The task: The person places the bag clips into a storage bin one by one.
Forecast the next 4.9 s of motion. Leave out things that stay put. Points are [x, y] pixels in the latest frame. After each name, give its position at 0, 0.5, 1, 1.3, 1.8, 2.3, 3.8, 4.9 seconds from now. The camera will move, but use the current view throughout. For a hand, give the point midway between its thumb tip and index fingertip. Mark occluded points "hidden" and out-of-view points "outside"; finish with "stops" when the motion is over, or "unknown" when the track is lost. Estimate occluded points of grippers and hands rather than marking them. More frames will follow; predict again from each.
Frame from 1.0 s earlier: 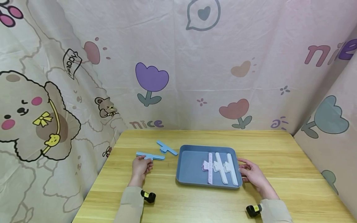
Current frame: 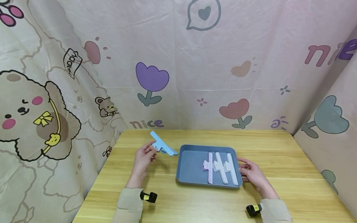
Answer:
light blue bag clip: [161, 144] [177, 146] [189, 150] [194, 153] [198, 159] [199, 163] stops
left hand: [152, 146] [167, 148] [179, 149] [185, 151] [190, 157] [191, 160] [178, 156] [157, 151]

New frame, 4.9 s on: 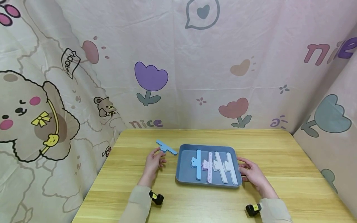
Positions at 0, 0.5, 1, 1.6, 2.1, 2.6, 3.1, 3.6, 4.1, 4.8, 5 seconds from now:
light blue bag clip: [166, 147] [166, 147] [166, 148] [163, 151] [163, 151] [163, 152] [161, 151] [166, 149] [175, 150] [182, 154] [184, 156]
left hand: [157, 151] [157, 149] [159, 149] [156, 153] [154, 152] [154, 152] [152, 150] [156, 148] [165, 149] [172, 151] [175, 153]

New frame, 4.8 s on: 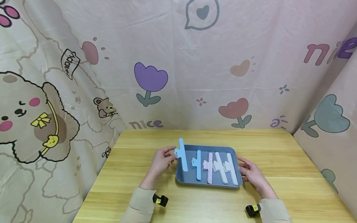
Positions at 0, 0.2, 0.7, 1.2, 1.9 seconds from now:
light blue bag clip: [182, 155] [184, 157] [187, 161] [187, 163] [187, 167]
left hand: [173, 152] [175, 153] [178, 157] [179, 159] [180, 163]

